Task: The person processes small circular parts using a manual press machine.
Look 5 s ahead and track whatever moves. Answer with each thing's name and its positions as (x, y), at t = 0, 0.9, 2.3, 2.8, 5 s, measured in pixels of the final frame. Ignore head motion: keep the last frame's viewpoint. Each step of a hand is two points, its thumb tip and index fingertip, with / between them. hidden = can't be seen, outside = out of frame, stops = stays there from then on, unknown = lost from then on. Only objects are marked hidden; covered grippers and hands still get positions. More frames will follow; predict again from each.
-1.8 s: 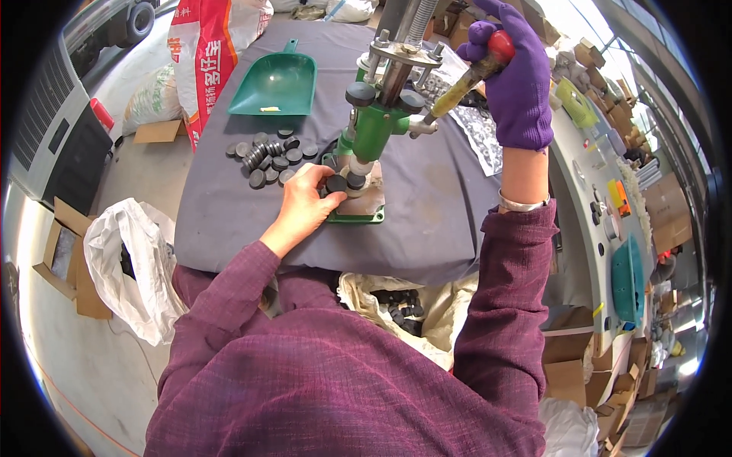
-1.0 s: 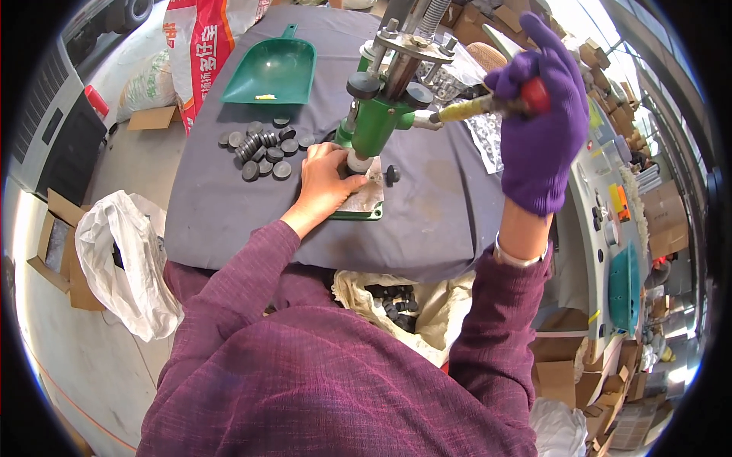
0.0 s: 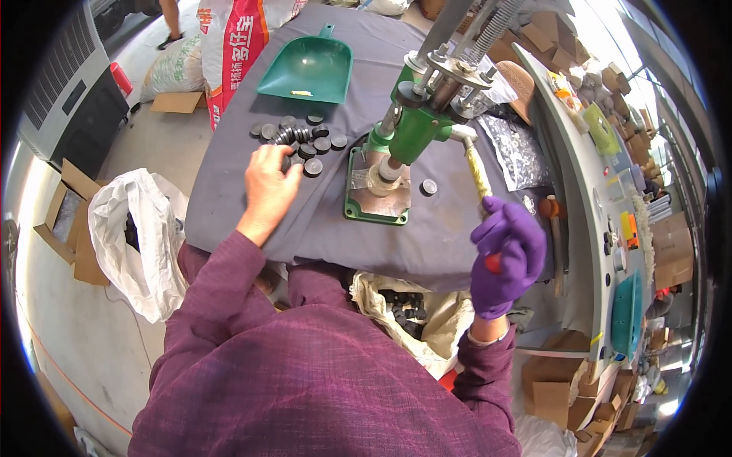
press lever with red knob: (482, 183) (511, 133) (505, 140) (503, 150) (466, 187)
small dark round cap: (311, 168) (374, 175) (384, 175) hidden hidden
small dark round cap: (312, 167) (312, 167) (338, 177) (377, 172) hidden
left hand: (297, 168)/(289, 153) (376, 188)/(368, 165) (339, 187)/(338, 161) (381, 184)/(369, 137) (310, 159)/(313, 131)
right hand: (509, 243)/(501, 203) (587, 112)/(555, 63) (586, 128)/(555, 80) (583, 156)/(557, 103) (476, 252)/(463, 235)

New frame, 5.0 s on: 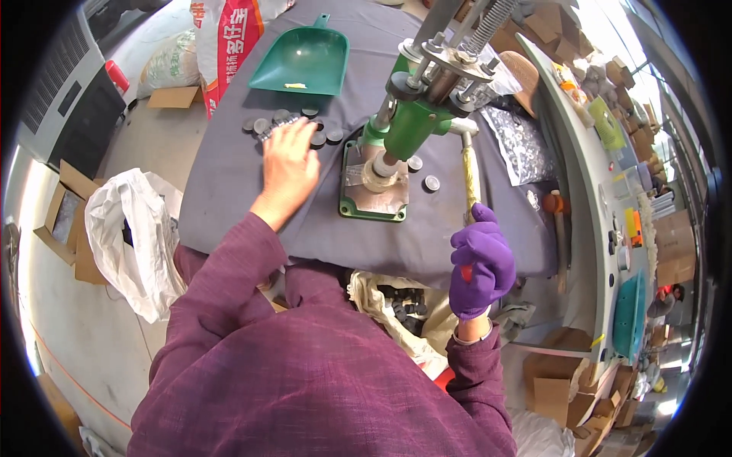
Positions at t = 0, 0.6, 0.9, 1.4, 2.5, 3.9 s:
press lever with red knob: (472, 189) (517, 142) (519, 132) (516, 132) (494, 169) (504, 152)
small dark round cap: hidden (282, 159) (326, 174) (321, 162) (371, 167) (383, 171)
left hand: (309, 152)/(312, 124) (283, 168)/(277, 152) (314, 172)/(315, 151) (319, 175)/(320, 152) (383, 178)/(365, 123) (296, 178)/(286, 158)
right hand: (481, 258)/(467, 241) (601, 132)/(568, 84) (608, 114)/(565, 61) (611, 121)/(567, 62) (556, 247)/(519, 191) (590, 188)/(560, 135)

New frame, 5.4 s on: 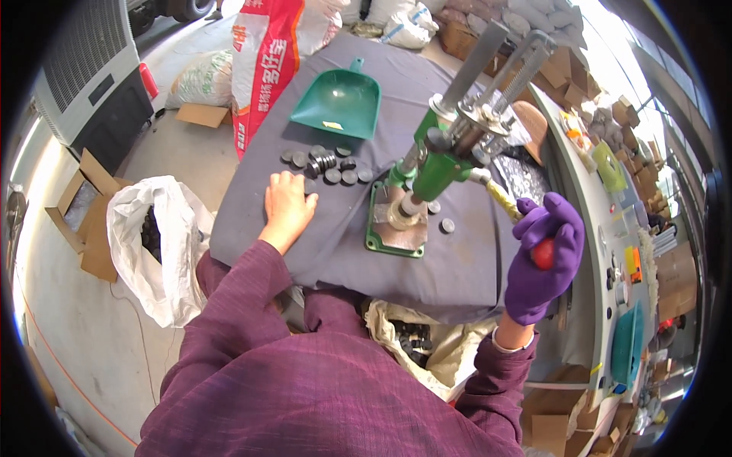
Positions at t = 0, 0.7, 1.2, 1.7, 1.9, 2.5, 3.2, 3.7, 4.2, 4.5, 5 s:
press lever with red knob: (506, 201) (519, 190) (510, 206) (488, 229) (495, 230) (514, 200) (514, 199) (505, 209) (488, 221) (501, 221) (500, 204)
small dark round cap: hidden (388, 217) (401, 212) (409, 217) (409, 217) (409, 217) hidden hidden hidden hidden hidden
left hand: (313, 197)/(302, 184) (388, 229)/(383, 207) (408, 224)/(403, 202) (374, 196)/(374, 170) (352, 207)/(352, 179) (337, 195)/(331, 181) (396, 224)/(391, 201) (407, 224)/(401, 199) (352, 179)/(355, 161) (376, 181)/(373, 171) (367, 196)/(363, 182)
right hand: (571, 231)/(550, 200) (588, 191)/(559, 153) (569, 246)/(547, 210) (497, 295)/(483, 277) (513, 287)/(499, 269) (578, 215)/(552, 176) (579, 211)/(551, 175) (560, 253)/(533, 227) (502, 281)/(490, 265) (539, 274)/(524, 248) (545, 252)/(525, 228)

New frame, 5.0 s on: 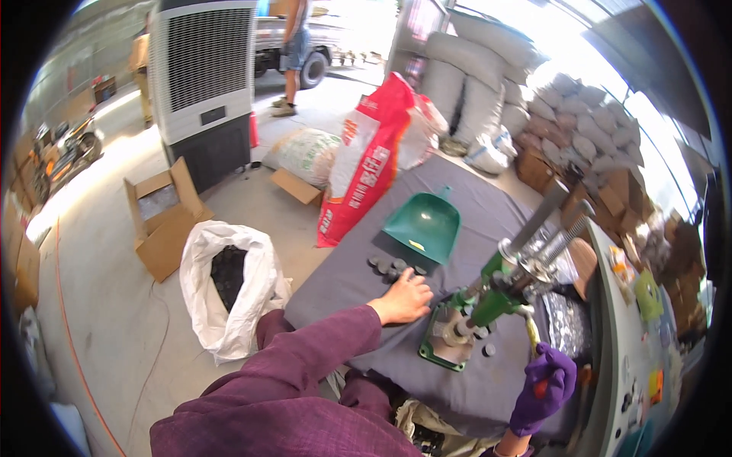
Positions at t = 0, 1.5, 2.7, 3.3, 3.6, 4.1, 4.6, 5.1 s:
press lever with red knob: (534, 335) (539, 338) (520, 345) (524, 350) (527, 349) (531, 344) (532, 341) (551, 334)
small dark round cap: hidden (414, 297) (437, 327) (440, 323) (438, 322) (435, 323) (457, 332) hidden
left hand: (426, 311)/(427, 298) (452, 344)/(450, 325) (442, 337)/(443, 318) (442, 335)/(445, 317) (440, 333)/(444, 316) (440, 332)/(442, 315) (427, 304)/(432, 289) (411, 273)/(411, 267)
right hand: (561, 374)/(549, 355) (555, 374)/(548, 355) (500, 396)/(497, 382) (495, 395)/(503, 380) (501, 393)/(506, 379) (508, 386)/(515, 368) (532, 388)/(533, 370) (557, 344)/(555, 327)

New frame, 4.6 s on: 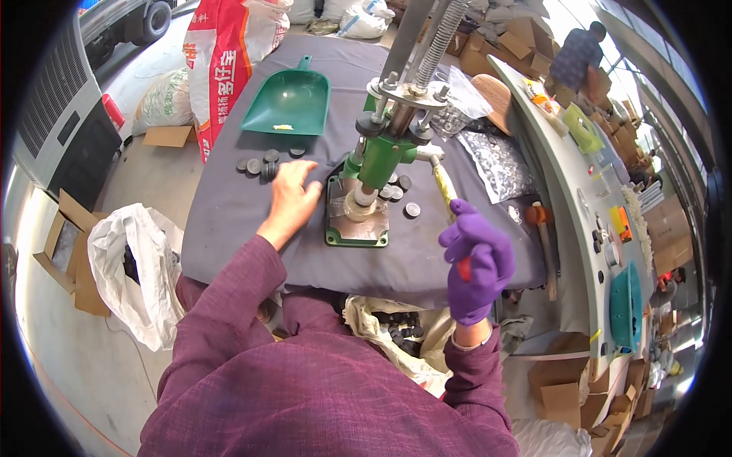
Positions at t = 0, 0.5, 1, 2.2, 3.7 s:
press lever with red knob: (445, 186) (468, 172) (466, 168) (434, 202) (441, 186)
small dark round cap: (297, 152) (311, 156) (325, 160) (350, 201) hidden
small dark round cap: hidden hidden hidden (297, 174) (348, 197)
left hand: (315, 184)/(313, 167) (292, 159)/(290, 153) (324, 165)/(324, 148) (361, 210)/(344, 165) (361, 209)/(342, 164)
right hand: (472, 249)/(463, 226) (483, 184)/(469, 161) (508, 199)/(492, 161) (447, 277)/(433, 252) (492, 244)/(462, 220)

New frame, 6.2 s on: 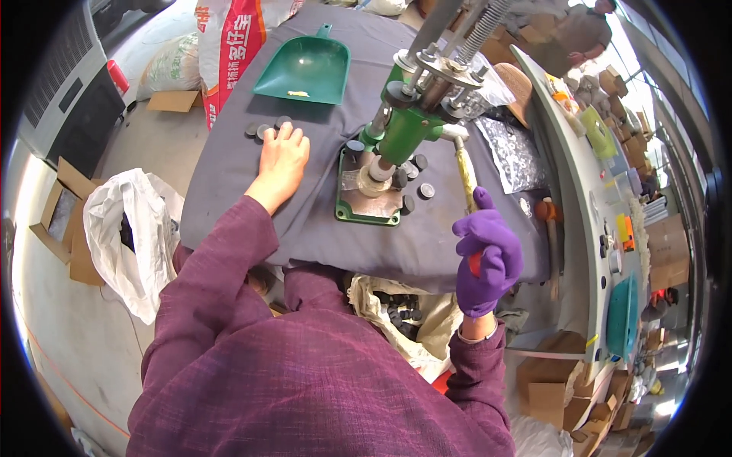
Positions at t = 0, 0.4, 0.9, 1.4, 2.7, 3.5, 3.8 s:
press lever with red knob: (468, 177) (473, 168) (472, 167) (471, 165) (469, 172) (481, 156) (495, 152)
small dark round cap: hidden (316, 169) (310, 181) (358, 175) (371, 174) (371, 174) hidden
small dark round cap: hidden (326, 149) (326, 149) (326, 149) hidden hidden (363, 193)
left hand: (296, 151)/(302, 138) (310, 172)/(317, 155) (306, 192)/(315, 169) (359, 186)/(354, 142) (322, 156)/(324, 152) (319, 154)/(323, 140) (370, 209)/(374, 195)
right hand: (498, 248)/(476, 228) (524, 230)/(493, 200) (510, 228)/(502, 203) (509, 230)/(499, 197) (496, 245)/(472, 220) (531, 185)/(503, 163) (557, 158)/(525, 129)

